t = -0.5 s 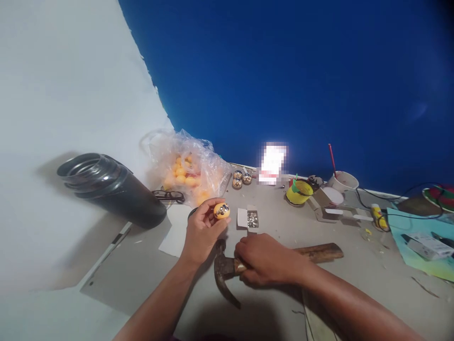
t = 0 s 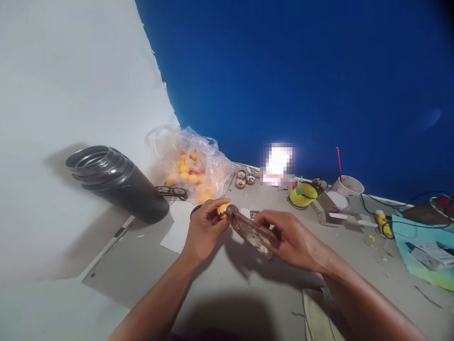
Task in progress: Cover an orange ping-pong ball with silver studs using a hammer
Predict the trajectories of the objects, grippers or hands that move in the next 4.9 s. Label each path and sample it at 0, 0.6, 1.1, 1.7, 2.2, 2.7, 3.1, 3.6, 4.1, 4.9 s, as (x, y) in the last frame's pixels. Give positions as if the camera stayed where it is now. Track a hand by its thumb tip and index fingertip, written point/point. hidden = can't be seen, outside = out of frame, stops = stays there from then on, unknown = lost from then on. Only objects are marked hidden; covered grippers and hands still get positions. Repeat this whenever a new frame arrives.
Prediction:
orange ping-pong ball with silver studs: (223, 210) (218, 206) (224, 208) (237, 209) (242, 213) (243, 216) (241, 215) (243, 219) (235, 222) (239, 214)
claw hammer with wooden handle: (273, 241) (278, 247) (268, 261) (261, 264) stops
left hand: (232, 220)/(230, 204) (227, 214)/(223, 196) (228, 212)/(229, 198) (243, 217)/(242, 200) (246, 222)/(248, 204) (248, 225)/(248, 207) (247, 223)/(246, 207) (250, 227)/(247, 211) (245, 222)/(247, 226) (246, 219)/(244, 203)
right hand: (264, 240)/(263, 241) (266, 247)/(263, 245) (242, 273)/(239, 261) (257, 219)/(259, 223) (255, 219)/(256, 219) (258, 217)/(256, 218) (257, 212)/(257, 215) (251, 210)/(252, 214) (249, 218)/(249, 219) (250, 217)/(250, 217)

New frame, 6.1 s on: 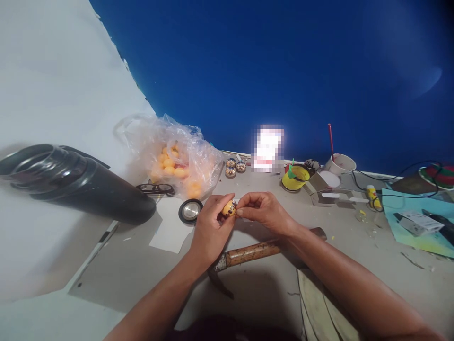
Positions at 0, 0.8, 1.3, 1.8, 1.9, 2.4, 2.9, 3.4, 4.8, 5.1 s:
orange ping-pong ball with silver studs: (229, 208) (230, 210) (232, 211) (233, 209) (229, 206) (215, 198) (218, 200) (211, 194) (224, 203) (224, 203)
claw hammer with wooden handle: (254, 252) (254, 252) (254, 252) (254, 252) (254, 252) (261, 246) (280, 206) (267, 239) (255, 252) (255, 252)
left hand: (231, 212)/(236, 197) (234, 214)/(237, 201) (239, 218)/(239, 199) (242, 215)/(238, 199) (235, 208)/(235, 197) (225, 205)/(218, 185) (228, 208)/(222, 190) (220, 203)/(213, 184) (232, 212)/(228, 193) (232, 211)/(228, 193)
right hand: (235, 213)/(238, 212) (238, 215)/(240, 214) (240, 209)/(244, 210) (242, 204)/(250, 212) (243, 223)/(250, 223) (246, 261)/(243, 254) (255, 209)/(257, 212) (249, 239)/(251, 235) (251, 205)/(249, 206) (250, 203)/(250, 205)

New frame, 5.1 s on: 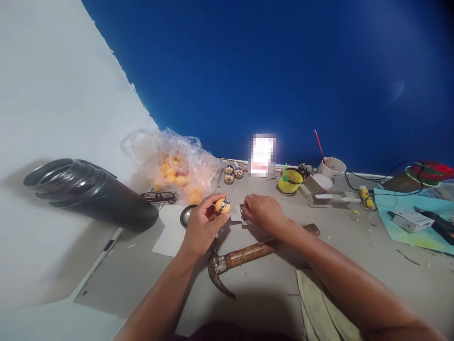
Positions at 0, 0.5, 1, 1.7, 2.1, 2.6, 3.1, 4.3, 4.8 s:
orange ping-pong ball with silver studs: (223, 207) (224, 208) (226, 209) (226, 211) (225, 212) (227, 212) (230, 212) (215, 203) (210, 197)
claw hammer with wooden handle: (253, 252) (253, 252) (253, 252) (253, 252) (253, 252) (253, 252) (253, 252) hidden (266, 238)
left hand: (230, 214)/(226, 197) (233, 214)/(228, 198) (234, 215)/(230, 199) (230, 215)/(232, 201) (228, 215)/(230, 202) (235, 217)/(231, 202) (237, 216)/(234, 203) (225, 211)/(220, 196) (219, 205)/(210, 187)
right hand: (248, 207)/(248, 209) (238, 199)/(245, 208) (237, 210)/(237, 209) (233, 214)/(236, 213) (232, 215)/(235, 215) (232, 212)/(239, 212) (238, 203)/(244, 208) unknown

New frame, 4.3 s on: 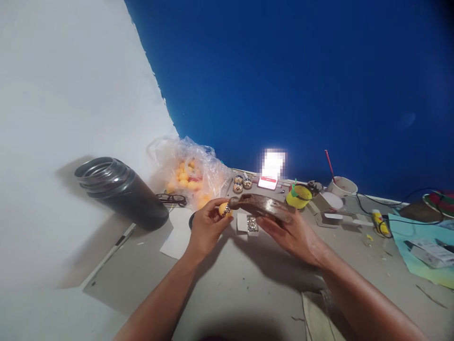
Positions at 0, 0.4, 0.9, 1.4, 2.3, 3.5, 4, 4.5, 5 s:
orange ping-pong ball with silver studs: (225, 209) (221, 203) (221, 208) (223, 209) (231, 217) (235, 216) stops
claw hammer with wooden handle: hidden (273, 250) (267, 264) (261, 264) stops
left hand: (235, 218)/(230, 203) (230, 212)/(222, 194) (221, 209)/(226, 199) (229, 219)/(229, 199) (239, 223)/(238, 207) (241, 224)/(237, 207) (242, 224)/(239, 209) stops

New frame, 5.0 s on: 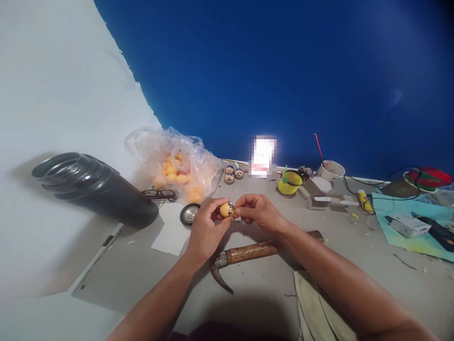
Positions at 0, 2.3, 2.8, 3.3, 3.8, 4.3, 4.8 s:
orange ping-pong ball with silver studs: (226, 210) (241, 217) (236, 214) (231, 210) (225, 204) stops
claw hammer with wooden handle: (255, 251) (255, 251) (255, 251) (255, 251) (257, 251) (282, 205) (274, 202)
left hand: (232, 215)/(230, 202) (245, 223)/(242, 211) unknown

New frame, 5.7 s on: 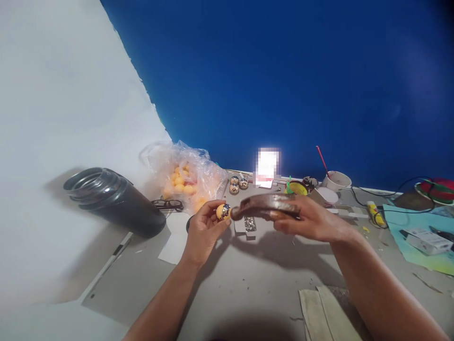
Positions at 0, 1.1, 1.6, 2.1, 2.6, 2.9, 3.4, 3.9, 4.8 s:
orange ping-pong ball with silver studs: (223, 212) (233, 215) (231, 216) (235, 207) (236, 208) (234, 208) (236, 211) (237, 212) (238, 216)
claw hammer with wooden handle: (285, 213) (265, 268) (261, 269) stops
left hand: (232, 220)/(224, 204) (232, 214)/(237, 207) (238, 213)/(238, 211) (240, 211)/(237, 200) (242, 214)/(236, 201) (241, 214)/(235, 202) (243, 216)/(237, 204) (245, 218)/(237, 205) (246, 223)/(238, 210)
right hand: (273, 225)/(278, 229) (252, 281)/(245, 274) (255, 262)/(257, 258) (252, 221)/(253, 220) (249, 220)/(250, 222) (250, 215)/(251, 217) (251, 202)/(254, 208) (250, 212)/(248, 213) (246, 217)/(245, 216)

